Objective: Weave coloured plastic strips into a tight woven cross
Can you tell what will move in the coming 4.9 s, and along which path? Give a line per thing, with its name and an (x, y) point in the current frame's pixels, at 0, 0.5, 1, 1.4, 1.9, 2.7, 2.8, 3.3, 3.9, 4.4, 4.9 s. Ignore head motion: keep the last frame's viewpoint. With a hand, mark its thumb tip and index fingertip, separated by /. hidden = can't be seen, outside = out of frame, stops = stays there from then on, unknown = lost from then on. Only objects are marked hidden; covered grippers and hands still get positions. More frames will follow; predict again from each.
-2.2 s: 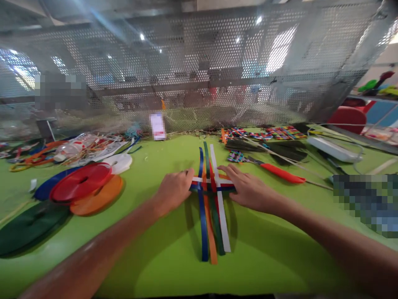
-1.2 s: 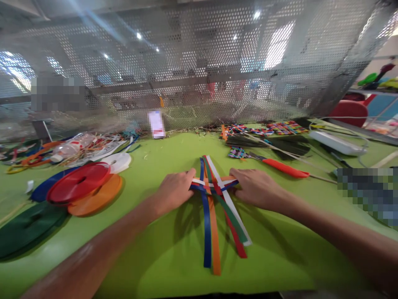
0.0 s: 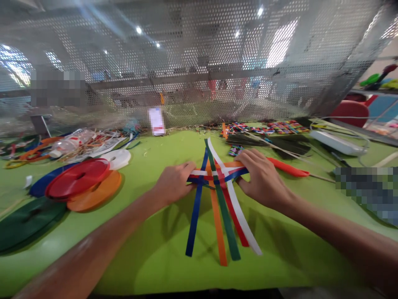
woven cross of coloured plastic strips: (213, 178) (214, 185) (214, 185) (213, 188) (213, 187) (214, 188) (214, 190) (212, 187) stops
left hand: (195, 181)/(193, 174) (192, 180)/(190, 185) (191, 180)/(190, 182) (188, 184)/(189, 186) (188, 182)/(192, 182) (189, 179)/(190, 183) (189, 180)/(192, 184) (191, 184)/(201, 171) (193, 182)/(204, 175) (190, 182)/(205, 174) (196, 193)/(203, 175)
right hand: (240, 173)/(236, 170) (246, 180)/(242, 184) (246, 180)/(241, 184) (244, 183)/(240, 184) (248, 182)/(240, 183) (245, 181)/(238, 182) (245, 181)/(240, 184) (242, 186)/(219, 174) (241, 186)/(218, 179) (243, 189)/(215, 182) (223, 201)/(215, 176)

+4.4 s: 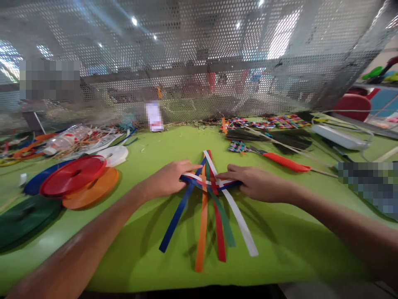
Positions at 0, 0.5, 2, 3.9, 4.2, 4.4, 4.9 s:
left hand: (189, 178)/(204, 170) (194, 189)/(202, 171) (193, 240)/(211, 191) unknown
right hand: (243, 184)/(214, 178) (223, 197)/(214, 172) (219, 201)/(206, 203) (217, 202)/(208, 209) (216, 202)/(210, 210) (216, 201)/(208, 209) (223, 190)/(210, 175)

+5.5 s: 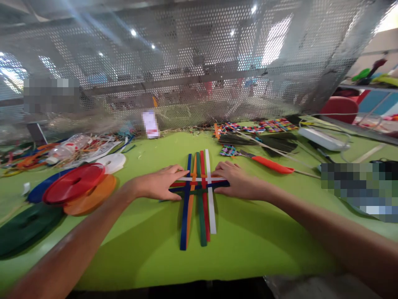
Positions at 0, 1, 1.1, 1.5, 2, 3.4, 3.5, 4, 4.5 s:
left hand: (181, 198)/(190, 172) (192, 195)/(196, 176) (193, 195)/(196, 177) (195, 195)/(197, 177) (197, 193)/(199, 175) (198, 190)/(199, 174) (198, 190)/(198, 173) (195, 192)/(197, 176) (194, 191)/(195, 178)
right hand: (213, 189)/(210, 179) (210, 192)/(205, 175) (210, 192)/(205, 175) (208, 192)/(204, 173) (212, 189)/(206, 170) (211, 184)/(207, 169) (213, 181)/(209, 168) (215, 189)/(208, 175) (215, 188)/(209, 176)

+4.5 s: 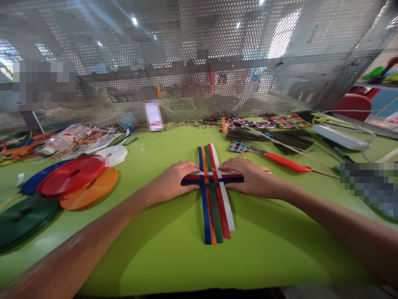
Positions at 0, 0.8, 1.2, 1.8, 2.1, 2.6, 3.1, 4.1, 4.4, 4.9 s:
left hand: (201, 188)/(202, 173) (201, 188)/(204, 174) (203, 190)/(206, 172) (202, 187)/(206, 175) (205, 191)/(207, 173) (208, 190)/(208, 170) (209, 191)/(208, 171) (201, 188)/(198, 169) stops
right hand: (224, 184)/(217, 172) (226, 182)/(217, 172) (221, 185)/(213, 173) (220, 185)/(212, 173) (220, 186)/(212, 174) (219, 186)/(212, 173) (219, 186)/(213, 173) (225, 184)/(216, 162) (223, 183)/(216, 168) (223, 183)/(216, 171)

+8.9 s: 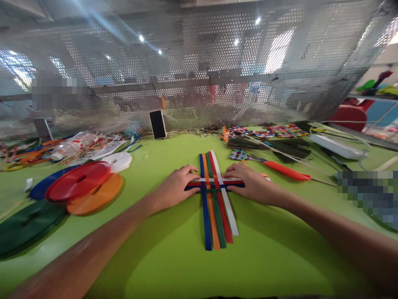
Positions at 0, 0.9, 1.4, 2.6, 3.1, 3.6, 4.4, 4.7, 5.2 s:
right hand: (226, 185)/(221, 180) (225, 184)/(222, 179) (225, 184)/(223, 180) (227, 180)/(225, 184) (227, 179)/(225, 185) stops

